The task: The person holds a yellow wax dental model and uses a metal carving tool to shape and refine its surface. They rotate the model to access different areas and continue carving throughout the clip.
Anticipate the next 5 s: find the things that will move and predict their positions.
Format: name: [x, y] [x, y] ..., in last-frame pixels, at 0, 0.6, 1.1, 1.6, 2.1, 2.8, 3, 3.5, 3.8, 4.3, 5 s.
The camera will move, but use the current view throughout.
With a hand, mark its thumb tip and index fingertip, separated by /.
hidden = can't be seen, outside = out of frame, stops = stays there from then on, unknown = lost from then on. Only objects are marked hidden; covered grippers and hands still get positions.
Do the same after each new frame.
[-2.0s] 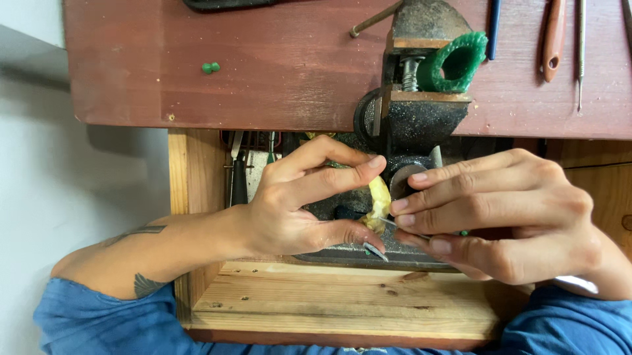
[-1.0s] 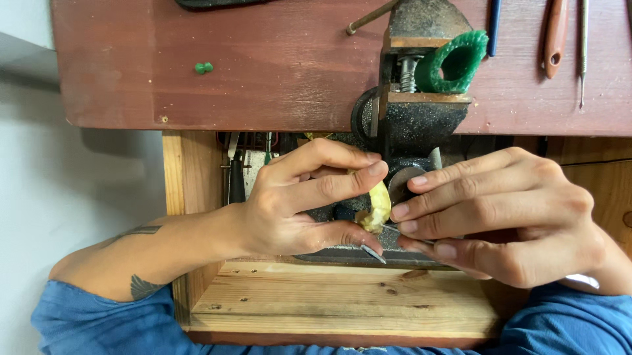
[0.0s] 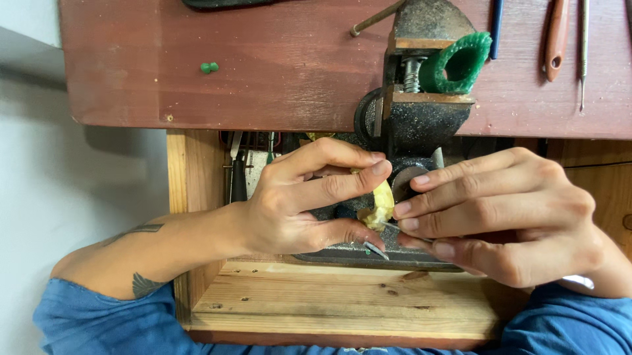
left hand: [380, 242]/[378, 170] [378, 256]/[376, 166] [377, 253]/[375, 162] [378, 252]/[377, 163] [377, 252]/[375, 163] [376, 250]/[376, 166] [375, 248]/[376, 164] [376, 249]/[376, 164] [374, 248]/[376, 167] [375, 246]/[375, 164] [372, 243]/[375, 166]
right hand: [427, 244]/[452, 256] [427, 248]/[454, 259] [429, 245]/[455, 259] [424, 253]/[459, 262] [420, 248]/[440, 254] [419, 249]/[436, 254] [421, 250]/[441, 258] [422, 254]/[440, 259] [423, 260]/[434, 259] [420, 257]/[432, 255] [425, 263]/[438, 265]

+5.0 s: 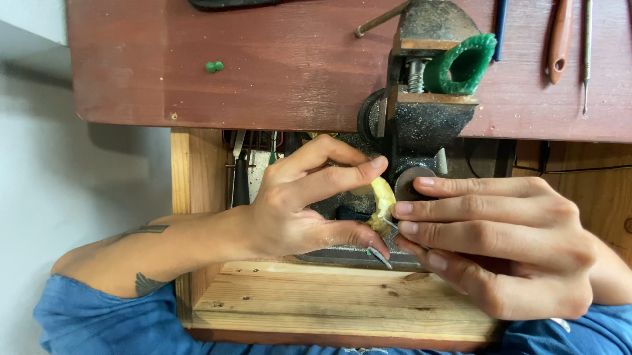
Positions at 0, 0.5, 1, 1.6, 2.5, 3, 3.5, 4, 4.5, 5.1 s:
left hand: [375, 242]/[379, 165] [375, 242]/[377, 164] [376, 244]/[378, 165] [381, 239]/[381, 160] [380, 240]/[382, 164] [379, 240]/[380, 163] [378, 244]/[380, 165] [383, 254]/[381, 166] stops
right hand: [427, 262]/[441, 264] [431, 265]/[443, 265] [436, 267]/[438, 261] [433, 255]/[445, 256] [423, 248]/[455, 262] [415, 248]/[442, 256] [431, 256]/[446, 260] [434, 253]/[455, 261] [434, 244]/[455, 260] [429, 246]/[454, 259]

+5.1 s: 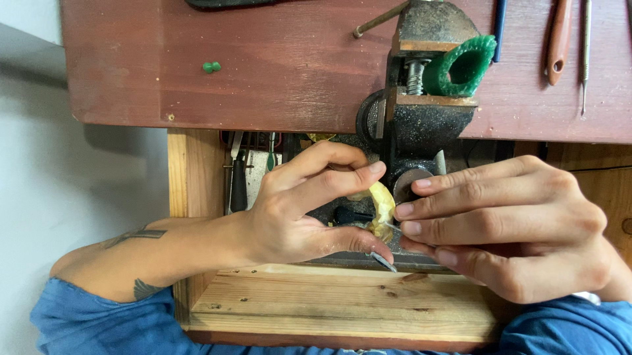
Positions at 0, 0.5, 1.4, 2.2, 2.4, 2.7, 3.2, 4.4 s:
metal carving tool: [396, 228] [392, 228] [398, 228] [407, 228] [400, 228] [399, 227] [396, 226] [431, 241]
left hand: [380, 254]/[378, 168] [383, 255]/[379, 169] [379, 253]/[379, 169] [382, 250]/[380, 166] [383, 250]/[382, 167] [384, 242]/[383, 167] [381, 241]/[382, 167] [389, 241]/[393, 174]
right hand: [427, 251]/[453, 263] [424, 252]/[447, 261] [419, 251]/[427, 244] [419, 251]/[456, 257] [428, 263]/[456, 265] [429, 259]/[455, 260] [419, 247]/[447, 258] [437, 262]/[451, 261]

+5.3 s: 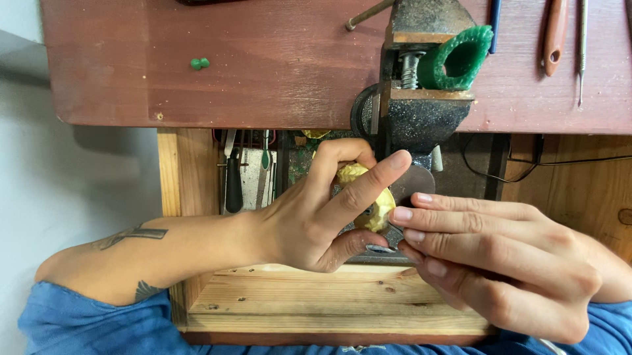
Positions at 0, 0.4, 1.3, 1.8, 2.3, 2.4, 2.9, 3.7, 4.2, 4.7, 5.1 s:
yellow wax dental model: [376, 205] [377, 208] [376, 205] [375, 209] [376, 209] [376, 210] [375, 211] [375, 212] [374, 214] [377, 218] [383, 206]
metal carving tool: [398, 229] [397, 229] [391, 226] [395, 229] [396, 229] [398, 230] [394, 229] [395, 231] [396, 233] [409, 244] [409, 231]
left hand: [379, 240]/[392, 161] [382, 236]/[393, 167] [373, 242]/[392, 162] [375, 239]/[394, 164] [377, 239]/[396, 166] [377, 241]/[397, 167] [373, 241]/[395, 166] [377, 241]/[398, 170] [378, 242]/[401, 173] [379, 234]/[403, 182] [379, 234]/[381, 189]
right hand: [431, 272]/[434, 266] [425, 279]/[432, 269] [417, 271]/[430, 266] [426, 280]/[439, 269] [431, 283]/[431, 265] [431, 280]/[438, 270] [418, 276]/[435, 270] [418, 272]/[436, 269] [421, 282]/[435, 272] [461, 302]/[442, 287] [436, 274]/[458, 277]

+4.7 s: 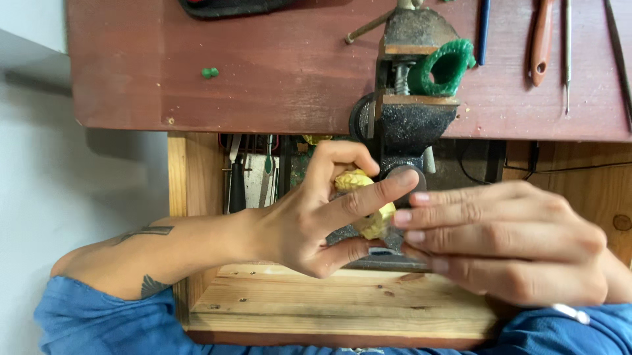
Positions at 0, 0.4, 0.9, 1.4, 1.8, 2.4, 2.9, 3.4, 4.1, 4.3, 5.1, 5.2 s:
yellow wax dental model: [373, 215] [378, 201] [376, 202] [376, 204] stops
metal carving tool: [401, 234] [401, 222] [397, 220] [396, 223] [395, 225] [393, 225] [392, 225] [394, 226] stops
left hand: [376, 231]/[397, 179] [375, 228]/[375, 184] [374, 215]/[381, 190] [375, 218]/[381, 191] [373, 219]/[380, 191] [374, 219]/[381, 190] [372, 219]/[379, 191] [373, 226]/[377, 189] [370, 229]/[377, 189] [369, 232]/[378, 189] [369, 240]/[377, 189] [369, 240]/[378, 189]
right hand: [447, 284]/[431, 272] [425, 261]/[445, 263] [432, 251]/[445, 256] [429, 253]/[443, 260] [431, 255]/[444, 261] [425, 259]/[438, 262] [429, 260]/[442, 263] [431, 260]/[443, 266] [429, 264]/[451, 268] [427, 261]/[446, 265] [422, 265]/[443, 270] [437, 270]/[449, 270]

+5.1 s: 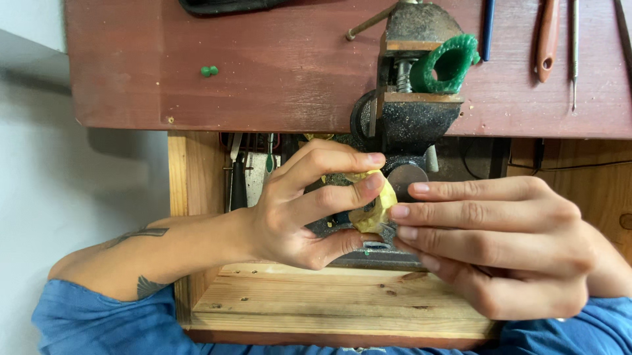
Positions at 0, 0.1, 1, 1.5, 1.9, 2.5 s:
yellow wax dental model: [378, 205] [379, 206] [379, 207] [379, 208] [379, 209] [358, 236]
metal carving tool: [394, 228] [397, 227] [401, 229] [400, 230] [398, 232] [455, 259]
left hand: [369, 240]/[377, 188] [369, 240]/[377, 188] [373, 240]/[379, 190] [375, 239]/[378, 189] [376, 240]/[378, 191] [329, 294]/[387, 204]
right hand: [422, 266]/[443, 271] [437, 270]/[449, 271] [431, 271]/[457, 275] [427, 270]/[455, 276] [421, 273]/[453, 281] [423, 326]/[400, 269]

